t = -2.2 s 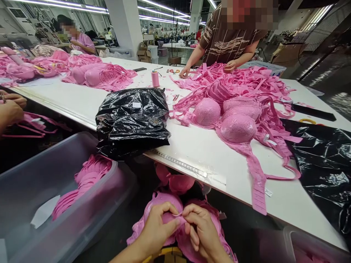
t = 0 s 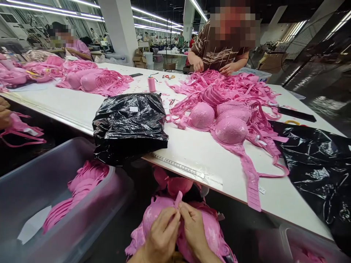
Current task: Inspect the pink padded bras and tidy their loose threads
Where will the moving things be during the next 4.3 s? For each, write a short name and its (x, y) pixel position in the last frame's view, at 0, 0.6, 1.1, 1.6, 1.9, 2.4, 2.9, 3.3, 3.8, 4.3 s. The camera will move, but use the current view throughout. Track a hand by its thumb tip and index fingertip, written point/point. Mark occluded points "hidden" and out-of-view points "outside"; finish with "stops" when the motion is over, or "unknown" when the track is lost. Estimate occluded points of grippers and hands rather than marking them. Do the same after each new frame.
pink padded lace bra: (178, 223) (180, 225) (185, 226) stops
pink padded lace bra: (173, 183) (173, 183) (184, 186) (178, 242) outside (180, 262) (178, 262) (179, 262) (174, 261) (171, 261)
left hand: (175, 224)/(184, 216) (185, 208)/(185, 215) (176, 186)/(178, 189) (181, 257)/outside outside/(198, 231) (209, 259)/(211, 262) (197, 252)/(202, 253) outside (203, 259)/outside (189, 242)/(186, 247)
right hand: (178, 204)/(177, 216) (187, 220)/(182, 223) (198, 187)/(197, 185) outside outside outside (229, 249)/(226, 251) (222, 256)/(221, 257) (217, 257)/(213, 260) (211, 260)/outside

